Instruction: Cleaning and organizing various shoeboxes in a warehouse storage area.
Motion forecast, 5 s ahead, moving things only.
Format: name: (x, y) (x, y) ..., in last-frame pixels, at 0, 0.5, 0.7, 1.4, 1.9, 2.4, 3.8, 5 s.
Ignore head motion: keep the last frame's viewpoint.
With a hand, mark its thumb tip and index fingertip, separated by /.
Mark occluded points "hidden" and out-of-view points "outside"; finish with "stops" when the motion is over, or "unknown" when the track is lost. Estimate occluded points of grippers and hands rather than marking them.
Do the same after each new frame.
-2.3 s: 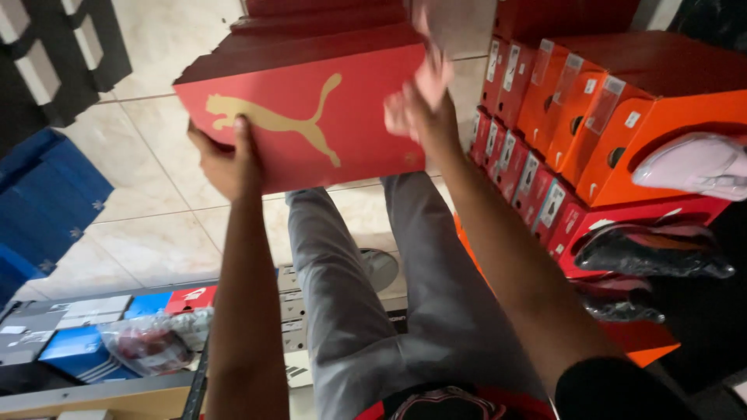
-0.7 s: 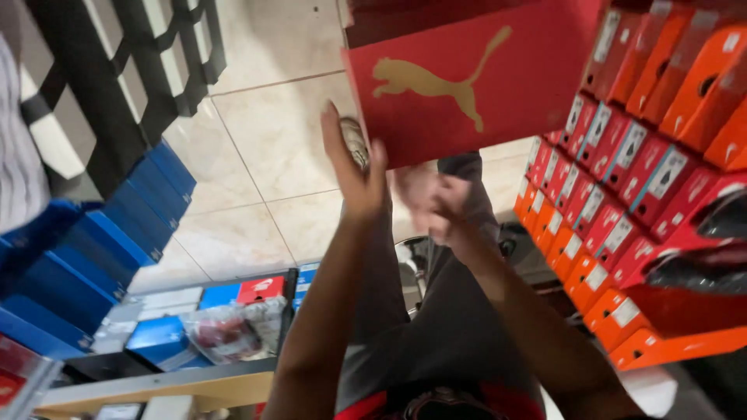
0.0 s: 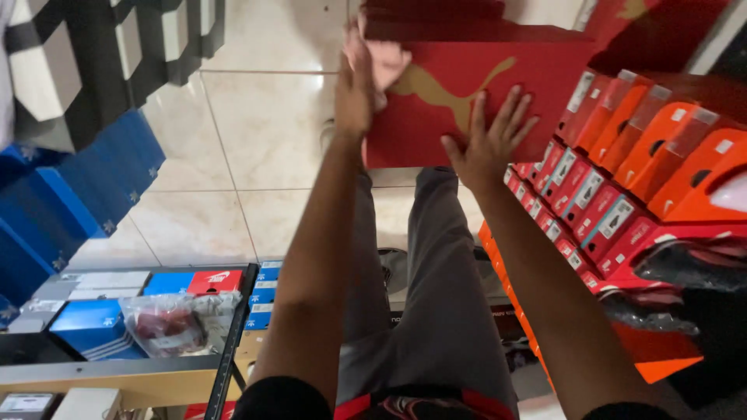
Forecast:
pink cloth: (378, 63) (378, 88) (416, 17) (435, 50) (511, 55) (363, 66) (403, 62) (490, 100)
left hand: (360, 51)/(360, 38) (366, 80)/(354, 65) (406, 13)/outside (403, 32)/(437, 19) (527, 36)/(497, 53) (352, 72)/(358, 61) (376, 123)/(375, 105) (379, 117)/(375, 87)
right hand: (442, 129)/(482, 87) (439, 134)/(480, 93) (440, 135)/(483, 95) (421, 141)/(464, 104) (431, 139)/(473, 101) (438, 141)/(479, 101) (375, 86)/(381, 44) (444, 127)/(491, 88)

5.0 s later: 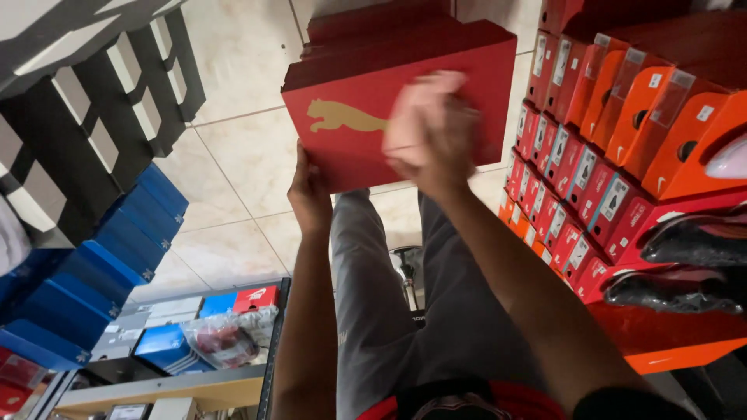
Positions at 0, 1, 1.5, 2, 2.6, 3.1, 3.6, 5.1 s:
red Puma shoebox: (403, 114) (408, 135) hidden hidden (393, 175) (401, 164) (405, 160) (414, 163)
pink cloth: (420, 114) (520, 110) (452, 233) (504, 101) (478, 83) (477, 70) (458, 77) (495, 67)
white tissue paper: hidden (407, 127) (432, 168) (412, 186) stops
left hand: (317, 167)/(302, 142) (286, 103)/(275, 73) unknown
right hand: (387, 151)/(412, 106) (515, 110)/(552, 95) (430, 223)/(420, 210) (480, 88)/(528, 89) (435, 82)/(474, 60) (450, 71)/(477, 50) (428, 75)/(461, 49) (448, 63)/(497, 50)

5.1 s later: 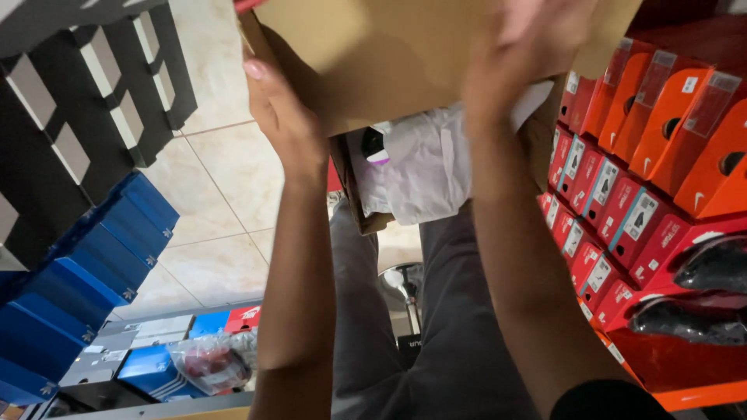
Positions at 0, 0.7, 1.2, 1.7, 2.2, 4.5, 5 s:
red Puma shoebox: (426, 117) (437, 91) (444, 89) (513, 141) (503, 138) (731, 2) (656, 47)
pink cloth: (528, 19) (455, 14) (438, 30) (508, 331) (639, 142) hidden hidden
left hand: (253, 67)/(255, 13) (248, 58)/(259, 12) (260, 54)/(276, 18) (351, 156)/(368, 162) (400, 174)/(384, 158) (639, 8)/outside (596, 56)/(567, 31)
right hand: (470, 17)/outside (443, 20)/outside (431, 48)/(469, 33) (545, 330)/(524, 330) (607, 119)/(617, 120) unknown

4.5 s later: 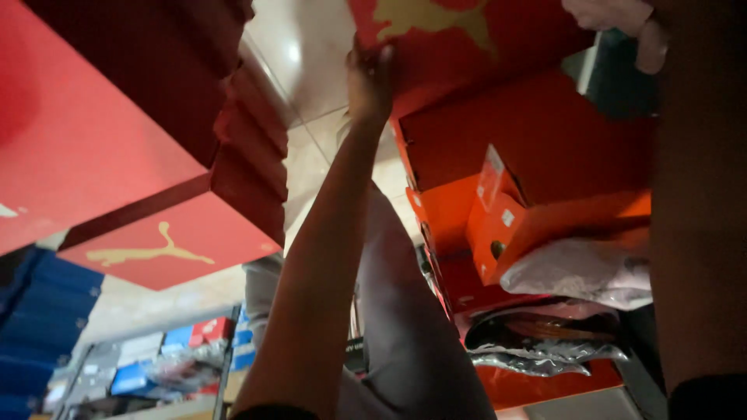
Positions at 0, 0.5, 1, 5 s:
red Puma shoebox: (467, 41) (466, 67) (258, 138) (258, 138)
pink cloth: hidden hidden (640, 51) (275, 171)
left hand: (388, 53)/(359, 31) (416, 78)/(387, 55) (413, 128)/(397, 102) (229, 212)/(225, 202)

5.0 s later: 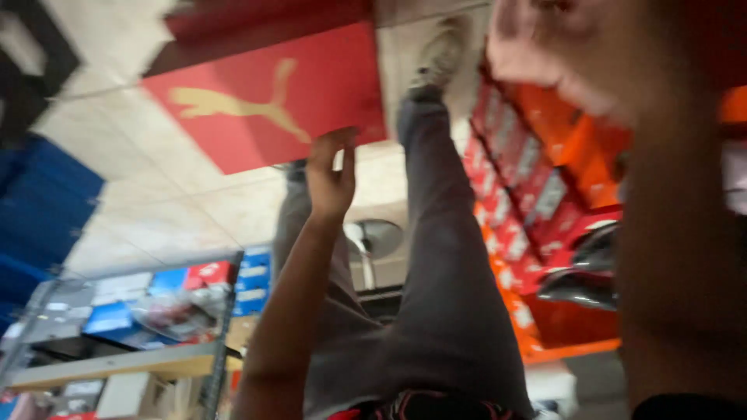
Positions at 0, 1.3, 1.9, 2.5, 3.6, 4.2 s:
pink cloth: (543, 58) (227, 92) (259, 59) (308, 30) (261, 76) (237, 70)
left hand: (350, 145)/(357, 130) (177, 124)/(136, 102) (159, 135)/(121, 113) (146, 131)/(103, 107) (114, 112)/(81, 77) (113, 148)/(85, 106)
right hand: (591, 36)/outside (214, 90)/(184, 69) (206, 51)/(259, 50) (280, 1)/(311, 2) (251, 96)/(214, 72) (229, 83)/(179, 70)

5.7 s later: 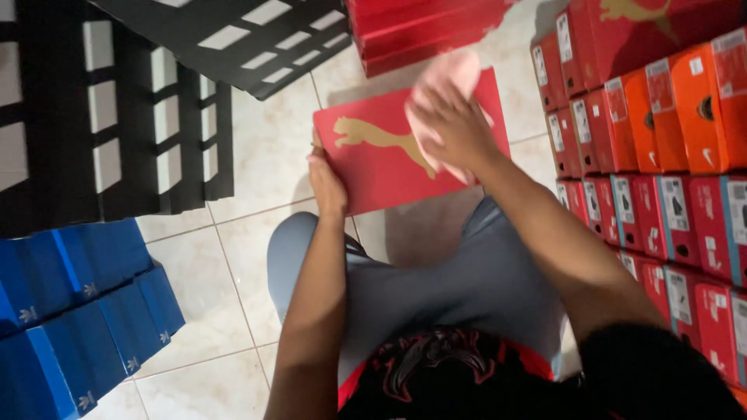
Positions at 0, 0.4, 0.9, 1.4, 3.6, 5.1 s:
red Puma shoebox: (409, 142) (409, 142) (409, 142) (409, 142) (397, 121) (390, 160)
pink cloth: (446, 99) (414, 134) (444, 139) (490, 117) (470, 133) (437, 155)
left hand: (307, 145)/(319, 126) (331, 139)/(293, 125) (348, 141)/(302, 118) (349, 135)/(304, 115) (346, 147)/(299, 135) (359, 149)/(310, 125)
right hand: (423, 138)/(411, 108) (401, 153)/(388, 149) (412, 173)/(413, 144) (472, 93)/(484, 91) (484, 115)/(473, 110) (429, 166)/(442, 133)

